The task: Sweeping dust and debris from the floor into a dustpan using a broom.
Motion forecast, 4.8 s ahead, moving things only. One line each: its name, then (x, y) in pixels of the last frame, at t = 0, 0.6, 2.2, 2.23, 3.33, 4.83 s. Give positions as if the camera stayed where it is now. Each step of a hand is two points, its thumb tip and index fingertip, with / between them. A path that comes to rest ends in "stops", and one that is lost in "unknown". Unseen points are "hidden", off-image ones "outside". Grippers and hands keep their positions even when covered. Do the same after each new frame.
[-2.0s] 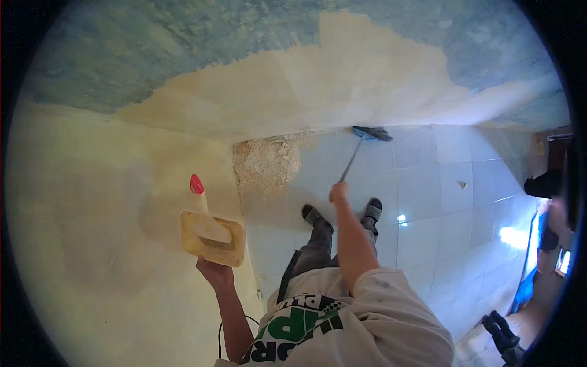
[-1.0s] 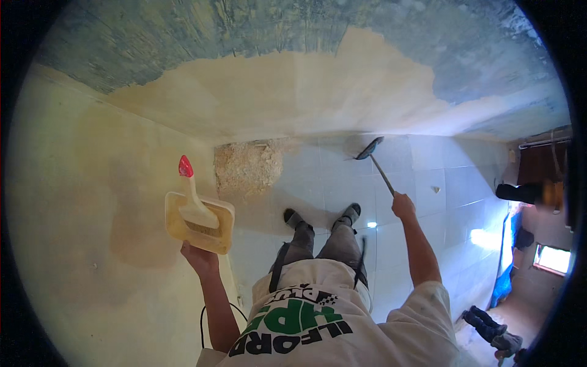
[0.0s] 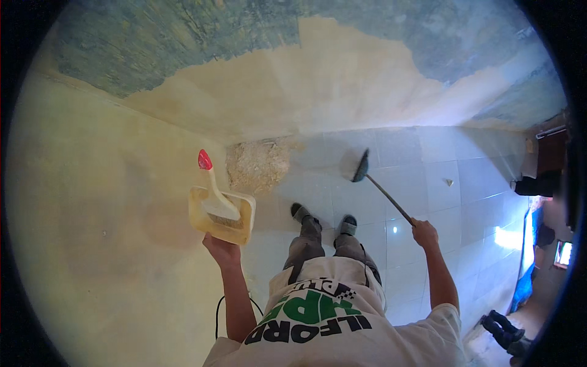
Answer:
long-handled broom with blue head and dark bristles: (372, 182) (330, 195) (354, 203) (354, 203) (364, 208) (438, 230)
yellow plastic tub: (221, 217) (235, 244) (188, 184) (188, 182) (196, 198) (274, 269)
wide cream paintbrush with red-tipped handle: (216, 196) (226, 225) (187, 168) (187, 166) (197, 180) (266, 250)
left hand: (207, 231)/(212, 213) (224, 260)/(226, 242) (171, 194)/(181, 184) (171, 191)/(181, 181) (175, 208)/(187, 196) (262, 290)/(265, 274)
right hand: (415, 226)/(413, 222) (378, 233)/(376, 226) (354, 236)/(352, 233) (353, 233)/(351, 229) (383, 210)/(382, 204) (444, 240)/(449, 245)

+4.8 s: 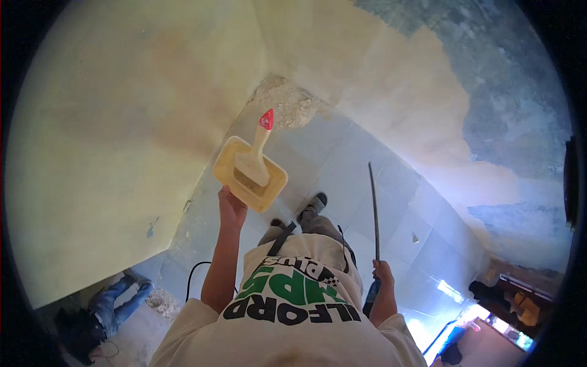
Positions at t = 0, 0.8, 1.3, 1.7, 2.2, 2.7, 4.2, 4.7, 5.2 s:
long-handled broom with blue head and dark bristles: (377, 248) (397, 219) (374, 222) (368, 219) (366, 215) (407, 198) (334, 118) (386, 164) (397, 171)
yellow plastic tub: (249, 175) (282, 224) (254, 256) (241, 245) (239, 240) (256, 205) (218, 235) (225, 227) (215, 228)
wide cream paintbrush with red-tipped handle: (255, 155) (294, 209) (268, 243) (253, 233) (252, 226) (266, 190) (215, 215) (221, 207) (210, 207)
left hand: (228, 185)/(238, 175) (256, 234)/(263, 220) (227, 258)/(238, 244) (211, 248)/(225, 234) (212, 241)/(225, 228) (231, 212)/(243, 198) (208, 245)/(211, 232) (213, 242)/(217, 226) (199, 243)/(206, 226)
right hand: (376, 258)/(377, 266) (397, 224)/(396, 211) (375, 225)/(377, 215) (368, 218)/(369, 212) (366, 215)/(368, 206) (403, 202)/(409, 198) (357, 136)/(355, 138) (408, 144)/(403, 153) (443, 142)/(442, 142)

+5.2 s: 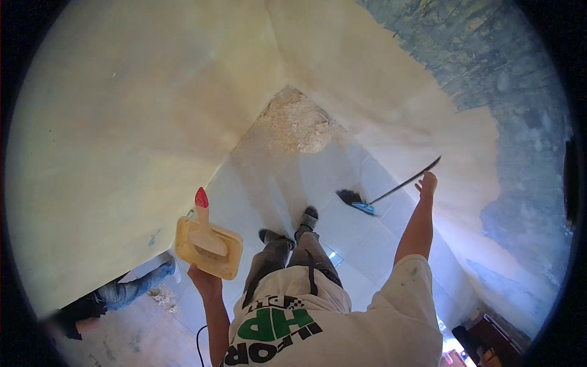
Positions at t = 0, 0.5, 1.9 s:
long-handled broom with blue head and dark bristles: (381, 197) (407, 199) (407, 199)
yellow plastic tub: (209, 249) (246, 205) (336, 195)
wide cream paintbrush with red-tipped handle: (205, 228) (249, 184) (344, 178)
left hand: (193, 263)/(199, 246) (226, 215)/(234, 205) (313, 200)/(312, 189)
right hand: (426, 172)/(425, 172) (380, 200)/(381, 194) (354, 170)/(357, 166)

